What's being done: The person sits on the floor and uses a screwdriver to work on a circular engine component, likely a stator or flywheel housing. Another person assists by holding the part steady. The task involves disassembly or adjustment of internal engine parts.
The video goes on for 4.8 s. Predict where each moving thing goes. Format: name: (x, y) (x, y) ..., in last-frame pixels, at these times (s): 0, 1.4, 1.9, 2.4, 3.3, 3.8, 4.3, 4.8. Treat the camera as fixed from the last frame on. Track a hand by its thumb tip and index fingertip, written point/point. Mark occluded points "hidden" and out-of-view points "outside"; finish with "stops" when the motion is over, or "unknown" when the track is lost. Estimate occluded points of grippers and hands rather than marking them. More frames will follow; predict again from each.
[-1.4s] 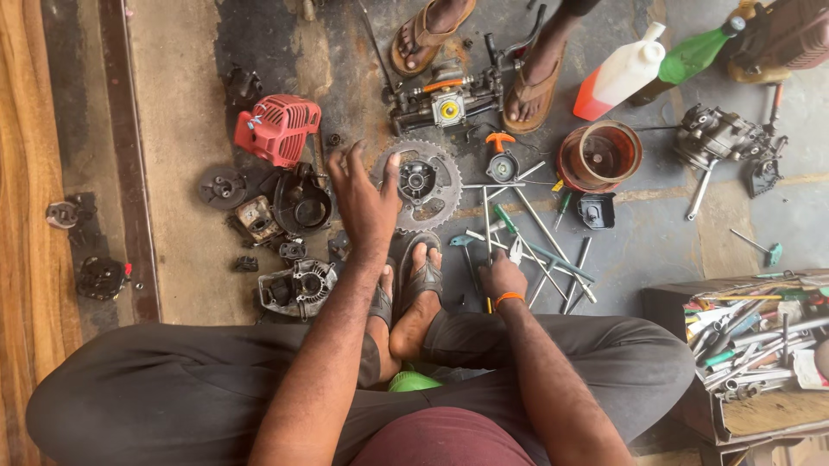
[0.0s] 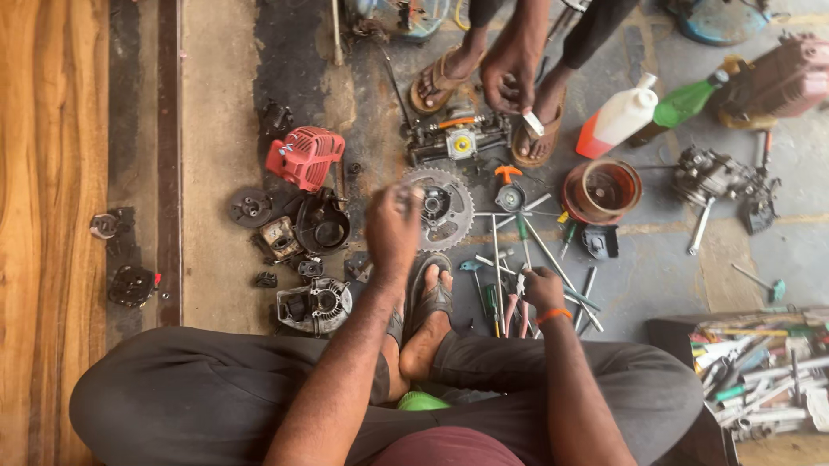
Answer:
green-handled screwdriver: (523, 234) (514, 228) (514, 229) (521, 233) (515, 234) (509, 233) (506, 235) (512, 248)
pink-handled pliers: (519, 295) (534, 306) (540, 300) (536, 302) (559, 294) (553, 275) (553, 280) (568, 288)
left hand: (423, 194)/(411, 189) (537, 224)/(525, 205) (531, 235)/(521, 210) (531, 246)/(525, 220) (535, 228)/(514, 229) (531, 219)/(511, 228) (529, 226)/(510, 230) (526, 244)/(515, 237)
right hand: (519, 259)/(520, 262) (531, 278)/(521, 284) (534, 282)/(529, 288) (530, 281)/(527, 284) (545, 303)/(547, 278) (522, 306)/(539, 257) (525, 315)/(540, 267) (535, 313)/(563, 268)

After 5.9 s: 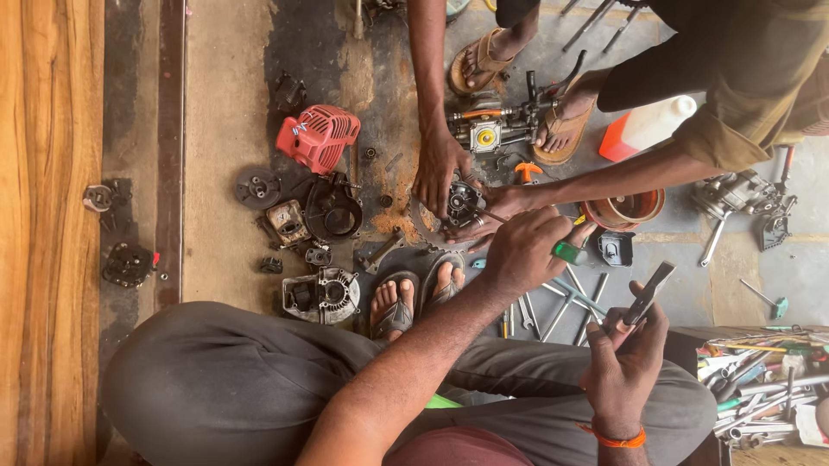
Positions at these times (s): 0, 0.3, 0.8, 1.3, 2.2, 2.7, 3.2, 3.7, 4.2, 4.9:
green-handled screwdriver: (556, 247) (550, 247) (553, 259) (551, 256) (547, 237) (542, 221) (551, 213) (605, 286) (554, 246) (554, 230)
pink-handled pliers: (635, 311) (637, 313) (628, 314) (620, 315) (627, 327) (656, 310) (694, 287) (643, 301) (635, 309) (633, 309)
left hand: (586, 235)/(558, 240) (582, 232)/(550, 239) (572, 255)/(557, 243) (555, 255)/(554, 240) (577, 225)/(549, 228) (570, 204)/(541, 211) (570, 205)/(547, 204) (632, 279)/(603, 274) (590, 242)/(558, 236) (591, 218)/(561, 216)
right hand: (592, 329)/(635, 291) (593, 328)/(635, 291) (588, 331)/(623, 294) (592, 337)/(627, 305) (585, 348)/(621, 306) (634, 351)/(658, 331) (631, 308)/(688, 249) (600, 320)/(632, 285) (597, 329)/(626, 289) (597, 327)/(625, 288)

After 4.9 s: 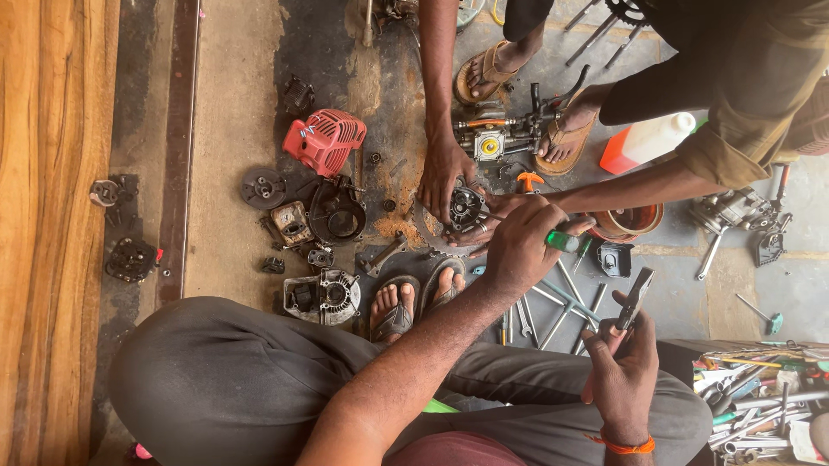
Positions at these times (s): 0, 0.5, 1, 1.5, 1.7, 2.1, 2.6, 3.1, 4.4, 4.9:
round metal engine housing: (466, 210) (466, 210) (466, 210) (466, 210) (466, 210) (466, 210) (466, 210) (466, 210) (507, 285) (495, 288)
green-handled screwdriver: (549, 238) (535, 214) (524, 197) (588, 227) (565, 229) (589, 249) (530, 255) (528, 257) (539, 256) (539, 256)
pink-handled pliers: (624, 317) (612, 304) (563, 222) (630, 256) (573, 290) (577, 276) (539, 279) (535, 278) (553, 289) (553, 289)
left hand: (585, 228)/(557, 225) (569, 199)/(541, 211) (540, 199)/(531, 188) (622, 216)/(599, 223) (604, 222)/(582, 232) (459, 192)/(446, 183) (447, 205)/(437, 180) (420, 197)/(400, 167) (511, 301)/(494, 223) (484, 276)/(491, 236)
right hand: (589, 334)/(617, 296) (576, 322)/(606, 281) (591, 293)/(590, 265) (623, 272)/(637, 249) (553, 287)/(564, 255) (556, 264)/(573, 272) (522, 271)/(556, 267) (515, 264)/(539, 262) (522, 305)/(518, 265) (505, 316)/(512, 271)

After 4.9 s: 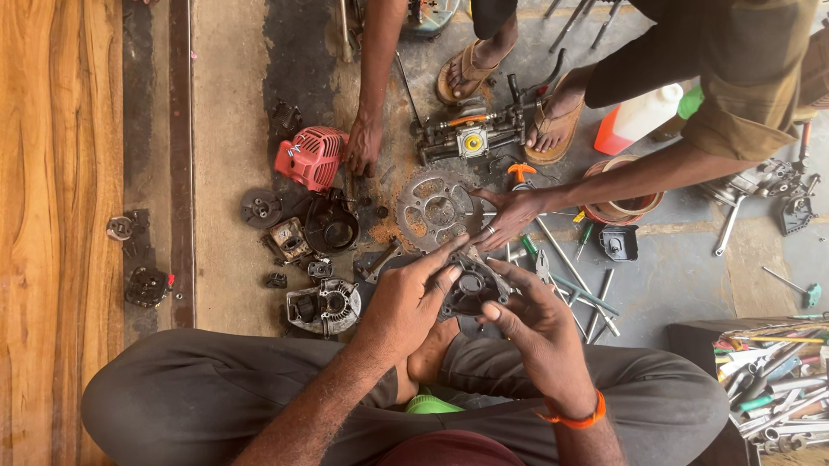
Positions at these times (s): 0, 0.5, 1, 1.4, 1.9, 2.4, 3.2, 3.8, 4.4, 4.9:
round metal engine housing: (470, 285) (440, 274) (419, 279) (425, 282) (424, 283) (417, 284) (422, 213) (425, 214) (443, 205) (445, 204)
small flat metal blade: hidden hidden hidden hidden hidden hidden hidden (387, 172) (431, 172) (471, 173)
left hand: (458, 274)/(463, 233) (405, 250)/(447, 226) (389, 232)/(452, 230) (408, 245)/(448, 245) (409, 247)/(444, 249) (391, 251)/(415, 258) (406, 193)/(413, 201) (433, 213)/(413, 197) (449, 227)/(431, 189) (452, 228)/(433, 188)
right hand: (487, 312)/(493, 266) (452, 342)/(469, 275) (469, 314)/(476, 299) (449, 326)/(448, 298) (445, 326)/(441, 299) (437, 313)/(442, 302) (588, 260)/(572, 269) (633, 228)/(554, 214) (536, 188)/(510, 184) (489, 182)/(488, 188)

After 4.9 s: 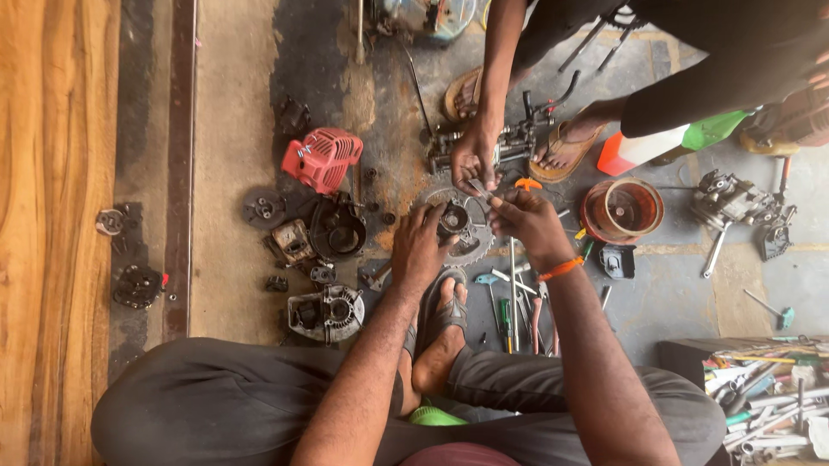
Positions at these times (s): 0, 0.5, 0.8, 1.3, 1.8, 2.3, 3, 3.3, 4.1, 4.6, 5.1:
small flat metal blade: (481, 190) (512, 225) (479, 224) (467, 206) (467, 206) (468, 214) (468, 215) stops
left hand: (457, 244)/(440, 203) (471, 247)/(441, 205) (465, 247)/(445, 202) (461, 249)/(436, 199) (459, 252)/(433, 193) (461, 254)/(433, 196) (459, 253)/(432, 195) (466, 254)/(426, 194) (463, 258)/(427, 195) stops
right hand: (498, 200)/(496, 206) (520, 236)/(510, 240) (484, 222)/(486, 223) (475, 207)/(479, 204) (473, 203)/(476, 205) (471, 204)/(474, 206) (474, 211)/(474, 210) (471, 205)/(474, 206) (468, 216)/(461, 206) (468, 226)/(462, 212) (469, 216)/(469, 210)

